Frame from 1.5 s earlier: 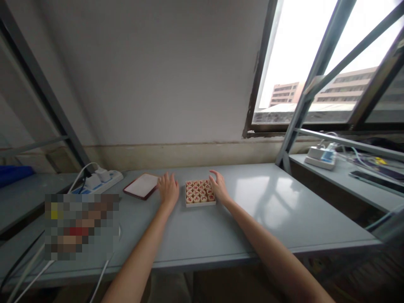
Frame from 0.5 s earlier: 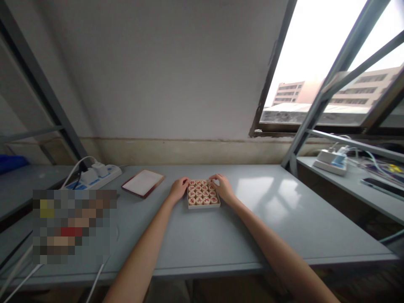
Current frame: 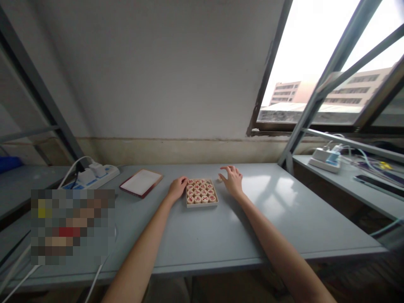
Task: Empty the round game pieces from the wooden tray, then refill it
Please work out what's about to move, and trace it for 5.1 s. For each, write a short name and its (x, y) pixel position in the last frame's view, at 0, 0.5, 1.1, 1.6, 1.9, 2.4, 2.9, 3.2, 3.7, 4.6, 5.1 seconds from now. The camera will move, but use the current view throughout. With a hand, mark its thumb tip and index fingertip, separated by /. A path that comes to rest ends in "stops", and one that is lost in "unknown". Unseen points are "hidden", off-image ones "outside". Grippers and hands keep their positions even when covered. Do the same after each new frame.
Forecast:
round wooden game piece: (210, 187) (211, 186) (223, 181) (242, 179) (255, 178) stops
round wooden game piece: (211, 193) (211, 193) (211, 193) (215, 187) (224, 185) (237, 184) (254, 182) stops
round wooden game piece: (212, 199) (212, 199) (212, 199) (212, 199) (212, 199) (213, 197) (226, 189) hidden hidden (256, 186) (256, 186)
right hand: (221, 174)/(221, 170) (210, 188)/(211, 183) (221, 178)/(224, 175) (215, 189)/(215, 185) (226, 186)/(231, 183) (214, 201)/(212, 195) (226, 192)/(236, 192) (218, 179)/(220, 172) (215, 184)/(211, 177) (205, 184)/(198, 180) (211, 177)/(209, 174)

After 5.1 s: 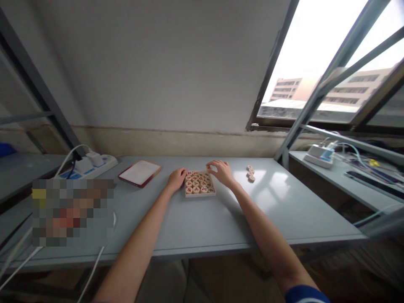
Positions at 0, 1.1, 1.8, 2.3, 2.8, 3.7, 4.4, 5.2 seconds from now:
round wooden game piece: (209, 169) hidden (248, 165) (248, 165) (248, 165) hidden hidden hidden
round wooden game piece: hidden (228, 168) (248, 169) (248, 169) (248, 169) hidden hidden hidden
round wooden game piece: hidden hidden (207, 175) (228, 174) (247, 174) hidden hidden hidden
round wooden game piece: hidden hidden hidden hidden (203, 187) hidden (252, 179) hidden
right hand: (210, 169)/(208, 166) (226, 168)/(228, 167) (207, 180)/(202, 175) (227, 171)/(222, 168) (209, 191)/(201, 187) (224, 165)/(222, 161) (254, 178)/(253, 176) (245, 180)/(245, 175)

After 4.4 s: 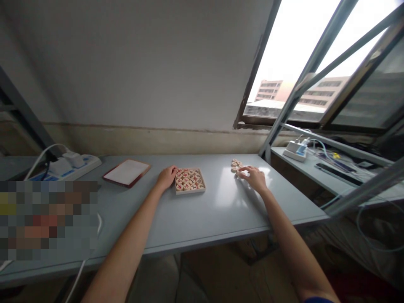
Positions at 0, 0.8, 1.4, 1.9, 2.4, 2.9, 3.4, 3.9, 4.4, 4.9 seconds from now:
right hand: (240, 173)/(240, 172) (233, 175)/(233, 171) (232, 176)/(230, 173) (236, 175)/(227, 172) (247, 180)/(248, 171) (237, 183)/(235, 183) (238, 171)/(237, 166) (233, 167)/(233, 160) (231, 163)/(230, 158) (250, 171)/(249, 166)

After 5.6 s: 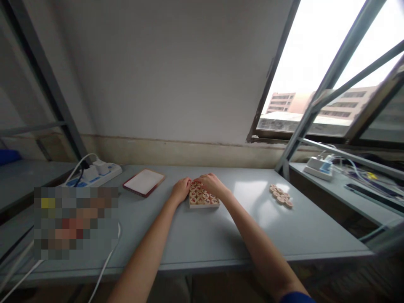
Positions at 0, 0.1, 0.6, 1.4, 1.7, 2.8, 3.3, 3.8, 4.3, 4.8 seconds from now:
round wooden game piece: (198, 183) (199, 183) (246, 185) (266, 188) (266, 188) hidden hidden hidden hidden hidden
round wooden game piece: hidden hidden hidden (199, 188) (236, 181) hidden hidden hidden hidden hidden
round wooden game piece: hidden hidden hidden hidden hidden hidden hidden (202, 197) (224, 188) hidden
right hand: (202, 185)/(194, 182) (202, 186)/(197, 183) (249, 182)/(246, 183) (202, 191)/(198, 187) (237, 184)/(234, 184) (236, 190)/(234, 188) (223, 199)/(216, 192) (203, 203)/(201, 200) (225, 190)/(223, 187) (265, 190)/(262, 186)

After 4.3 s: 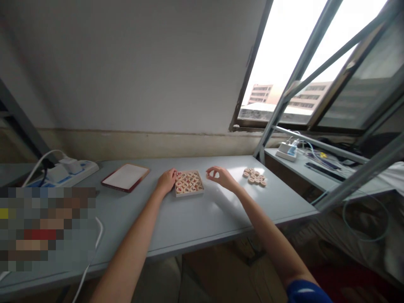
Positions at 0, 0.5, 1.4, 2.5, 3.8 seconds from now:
right hand: (210, 177)/(208, 174) (244, 174)/(242, 171) (251, 170)/(260, 167) (237, 166)/(240, 162) (186, 176)/(179, 171)

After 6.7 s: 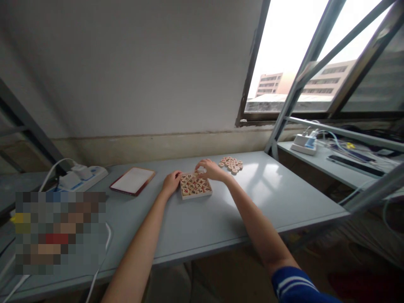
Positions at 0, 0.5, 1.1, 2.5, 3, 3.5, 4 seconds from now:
square wooden tray: (196, 186) (196, 186) (196, 186) (176, 186) stops
round wooden game piece: hidden hidden hidden hidden hidden (189, 174) (205, 167)
left hand: (182, 174)/(184, 174) (181, 174)/(183, 174) (182, 174)/(183, 174) (167, 173)/(169, 173) stops
right hand: (199, 177)/(198, 171) (202, 174)/(198, 171) (189, 191)/(184, 185) (189, 177)/(189, 175) (186, 179)/(189, 175) (188, 173)/(190, 170) (207, 164)/(208, 163)

